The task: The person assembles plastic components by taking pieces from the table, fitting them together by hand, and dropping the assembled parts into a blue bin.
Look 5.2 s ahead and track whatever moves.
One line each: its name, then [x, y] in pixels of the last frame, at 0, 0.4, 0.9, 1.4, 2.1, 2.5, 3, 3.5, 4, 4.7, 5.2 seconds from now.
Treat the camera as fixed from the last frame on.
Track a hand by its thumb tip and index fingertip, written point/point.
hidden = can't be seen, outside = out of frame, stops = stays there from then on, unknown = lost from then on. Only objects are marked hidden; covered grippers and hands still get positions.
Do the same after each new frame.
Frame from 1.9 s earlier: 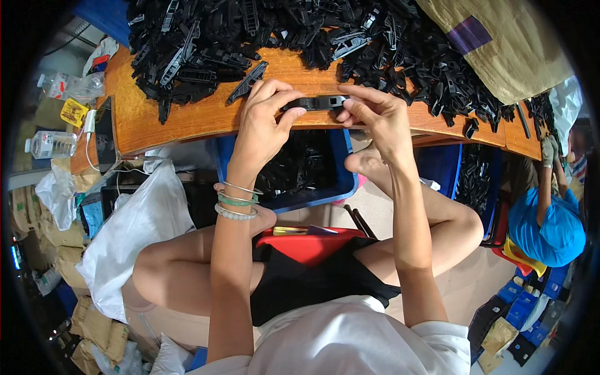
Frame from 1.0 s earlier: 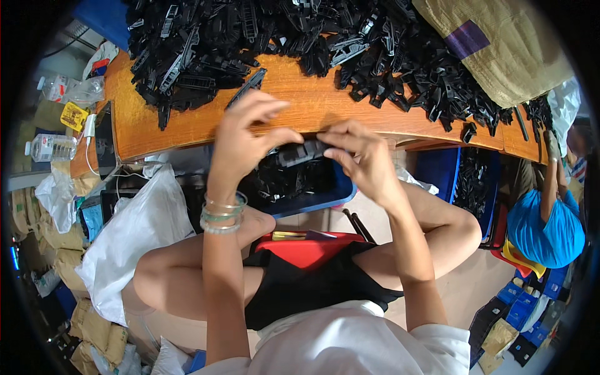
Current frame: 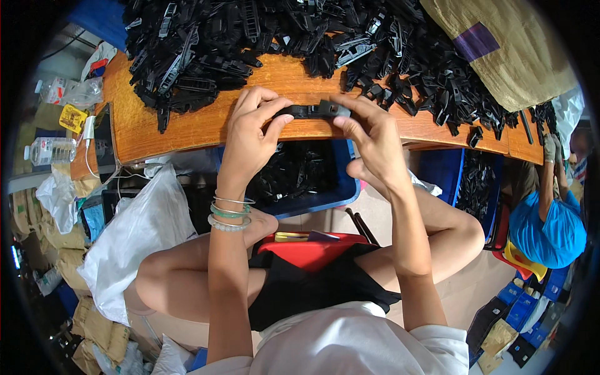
long black plastic part: [304, 112] [303, 112] [301, 146] hidden hidden hidden hidden hidden hidden hidden hidden
small black plastic cap: [333, 110] [323, 109] [314, 144] hidden hidden hidden hidden hidden hidden hidden hidden
long black plastic part: hidden hidden hidden [319, 82] [306, 87] [312, 108] [311, 110] hidden hidden hidden hidden
small black plastic cap: hidden hidden hidden [364, 91] [384, 86] [344, 100] [321, 111] hidden hidden hidden hidden
long black plastic part: hidden hidden hidden hidden hidden hidden [326, 70] [326, 70] [326, 70] [326, 70] [338, 119]
small black plastic cap: hidden hidden hidden hidden hidden hidden hidden hidden [361, 81] [360, 102] [356, 128]
long black plastic part: hidden hidden hidden hidden [310, 53] [310, 53] [310, 53] [313, 51] [286, 80] [301, 85] [301, 85]
left hand: [286, 118]/[286, 104] [287, 118]/[288, 105] [293, 118]/[295, 103] [312, 93]/[322, 76] [303, 109]/[313, 92] [306, 115]/[309, 93] [308, 120]/[310, 101] [308, 73]/[305, 51] [282, 102]/[281, 85] [312, 127]/[313, 114] [328, 120]/[329, 103]
right hand: [335, 115]/[332, 98] [333, 116]/[329, 99] [335, 148]/[327, 131] [366, 102]/[363, 86] [385, 91]/[384, 81] [346, 115]/[345, 98] [332, 122]/[331, 104] [358, 92]/[359, 73] [359, 94]/[365, 71] [361, 115]/[368, 100] [360, 143]/[366, 127]

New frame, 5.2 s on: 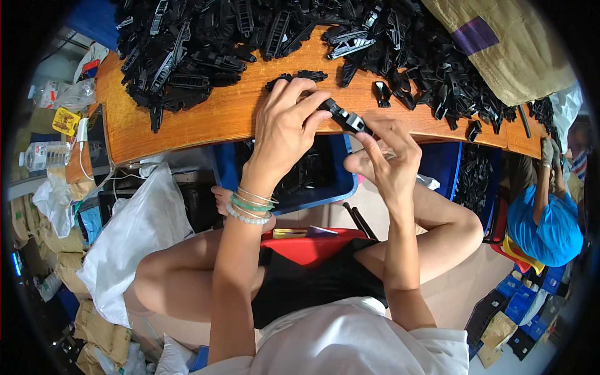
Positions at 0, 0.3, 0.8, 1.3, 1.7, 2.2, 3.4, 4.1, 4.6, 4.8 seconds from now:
small black plastic cap: [354, 122] [344, 114] hidden hidden hidden hidden hidden hidden hidden hidden
long black plastic part: [297, 79] [297, 79] [304, 89] [296, 98] [293, 102] [303, 112] hidden hidden hidden hidden
small black plastic cap: [382, 93] [382, 93] [380, 92] [368, 100] [338, 95] [327, 105] hidden hidden hidden hidden
long black plastic part: hidden hidden hidden hidden hidden hidden [325, 63] [323, 103] [327, 107] [328, 108]
small black plastic cap: hidden hidden hidden hidden hidden hidden [405, 102] [355, 101] [360, 105] [356, 107]
left hand: [325, 114]/[326, 96] [313, 113]/[336, 97] [303, 98]/[303, 86] [316, 107]/[303, 96] [284, 109]/[282, 95] [290, 118]/[293, 102] [311, 78]/[312, 67] [308, 109]/[306, 94] [309, 114]/[311, 99] [311, 114]/[313, 98]
right hand: [359, 137]/[364, 121] [349, 129]/[357, 113] [373, 93]/[384, 90] [366, 108]/[375, 97] [343, 104]/[343, 88] [336, 111]/[334, 98] [399, 104]/[408, 99] [361, 108]/[357, 92] [363, 120]/[363, 99] [365, 121]/[363, 101]

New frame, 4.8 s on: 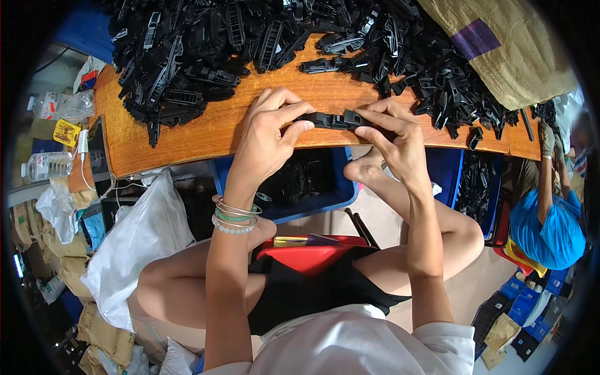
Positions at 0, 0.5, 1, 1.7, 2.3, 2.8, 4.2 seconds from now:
long black plastic part: [324, 120] [303, 172] hidden hidden hidden hidden hidden
long black plastic part: [322, 66] [322, 66] [326, 99] [324, 110] hidden hidden hidden
small black plastic cap: hidden hidden [357, 87] [344, 119] hidden hidden hidden
small black plastic cap: hidden hidden hidden [390, 87] [390, 87] [362, 110] hidden
long black plastic part: hidden hidden hidden hidden [262, 76] [262, 76] [292, 94]
left hand: [308, 126]/[309, 111] [329, 103]/[311, 79] [314, 91]/[316, 80] [314, 115]/[315, 91] [333, 62]/[332, 51] [319, 87]/[314, 81] [286, 109]/[282, 95]
right hand: [362, 132]/[360, 112] [352, 148]/[343, 129] [368, 95]/[364, 77] [345, 135]/[353, 119] [346, 118]/[345, 107] [360, 121]/[369, 108] [367, 99]/[373, 85]

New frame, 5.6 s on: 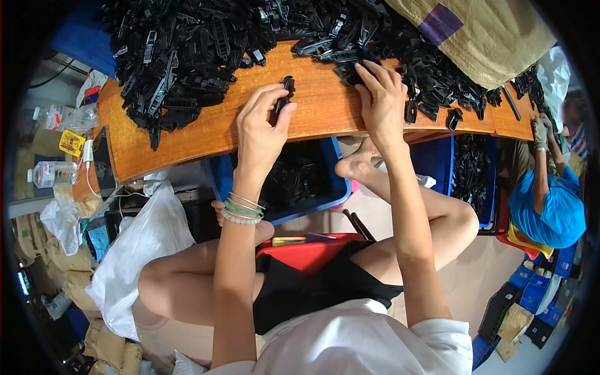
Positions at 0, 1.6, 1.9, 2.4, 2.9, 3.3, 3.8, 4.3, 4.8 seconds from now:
long black plastic part: [282, 98] [295, 139] hidden hidden hidden hidden hidden hidden hidden
small black plastic cap: [349, 73] [310, 137] hidden hidden hidden hidden hidden hidden hidden
long black plastic part: hidden [315, 50] [324, 52] [293, 85] [305, 116] [301, 118] hidden hidden hidden
small black plastic cap: hidden hidden hidden [385, 83] [336, 115] [313, 118] hidden hidden hidden
long black plastic part: hidden hidden hidden hidden hidden [315, 46] [305, 70] [294, 98] [306, 119]
small black plastic cap: hidden hidden hidden hidden hidden hidden [343, 102] [334, 114] [329, 120]
left hand: [290, 105]/[284, 94] [298, 123]/[294, 108] [329, 64]/[320, 58] [280, 97]/[276, 96] [294, 122]/[289, 109] [299, 128]/[298, 113] [316, 49]/[310, 43] [301, 103]/[291, 77] [301, 128]/[299, 114]
right hand: [360, 87]/[358, 66] [327, 143]/[318, 127] [383, 120]/[377, 107] [388, 91]/[385, 81] [346, 120]/[351, 102] [320, 129]/[319, 111] [347, 110]/[348, 101] [339, 120]/[345, 105] [335, 134]/[333, 117]

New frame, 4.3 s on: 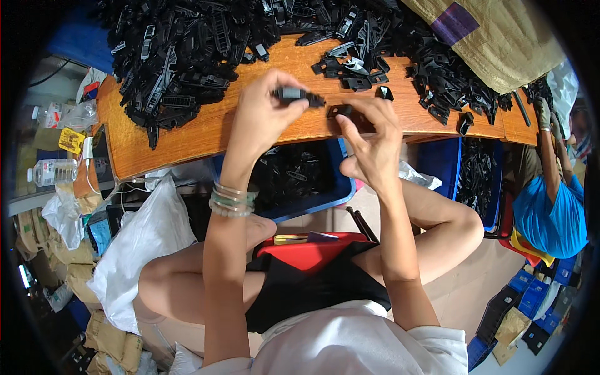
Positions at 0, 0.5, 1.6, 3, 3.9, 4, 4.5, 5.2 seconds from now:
long black plastic part: [297, 96] [309, 118] hidden hidden hidden hidden hidden hidden
small black plastic cap: [384, 94] [384, 94] [375, 104] hidden hidden hidden hidden hidden
long black plastic part: hidden hidden hidden hidden [308, 109] [309, 111] [309, 150] hidden
small black plastic cap: hidden hidden [357, 83] [350, 84] [331, 115] [325, 116] [323, 148] hidden
long black plastic part: hidden hidden hidden hidden [235, 60] [235, 60] [240, 58] [287, 86]
small black plastic cap: hidden hidden hidden hidden [356, 87] [356, 87] [356, 87] [343, 94]
left hand: [304, 100]/[295, 73] [304, 126]/[302, 112] [294, 105]/[280, 103] [274, 71]/[283, 56] [296, 118]/[289, 97] [295, 117]/[290, 97] [269, 89]/[271, 65] [277, 102]/[282, 73]
right hand: [345, 119]/[351, 103] [340, 134]/[338, 116] [376, 111]/[373, 93] [362, 91]/[362, 79] [336, 129]/[338, 111] [332, 131]/[334, 113] [332, 154]/[331, 135] [345, 99]/[347, 85]

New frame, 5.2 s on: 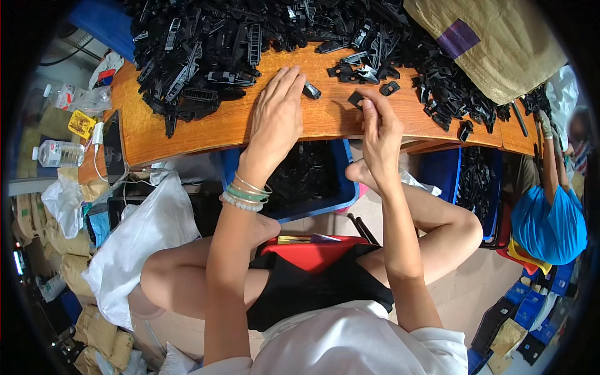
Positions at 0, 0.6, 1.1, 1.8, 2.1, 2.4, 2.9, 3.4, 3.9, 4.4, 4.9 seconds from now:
long black plastic part: [307, 89] [311, 106] [313, 104] hidden hidden hidden hidden hidden hidden hidden hidden
small black plastic cap: [357, 99] [328, 113] [319, 105] hidden hidden hidden hidden hidden hidden hidden hidden
long black plastic part: hidden hidden hidden hidden [326, 98] [318, 115] [316, 119] hidden hidden hidden hidden
small black plastic cap: hidden hidden hidden [368, 87] [377, 84] [357, 97] [329, 118] hidden hidden hidden hidden
long black plastic part: hidden hidden hidden hidden [379, 70] [379, 70] [379, 70] [384, 72] [335, 110] [332, 114] hidden
small black plastic cap: hidden hidden hidden hidden hidden hidden hidden [375, 96] [377, 102] [344, 116] hidden
left hand: [296, 103]/[303, 76] [304, 120]/[302, 82] [298, 117]/[301, 77] [375, 47]/[363, 33] [319, 106]/[324, 99] [307, 122]/[309, 108] [316, 130]/[318, 110] [377, 67]/[373, 62] [326, 115]/[321, 100] [323, 124]/[324, 109] [351, 56]/[346, 49]
right hand: [359, 105]/[360, 92] [329, 125]/[337, 111] [324, 116]/[332, 103] [368, 92]/[375, 79] [384, 83]/[387, 70] [360, 109]/[362, 93] [338, 132]/[337, 114] [375, 99]/[376, 89] [386, 103]/[380, 92] [352, 127]/[349, 109] [351, 95]/[360, 79]

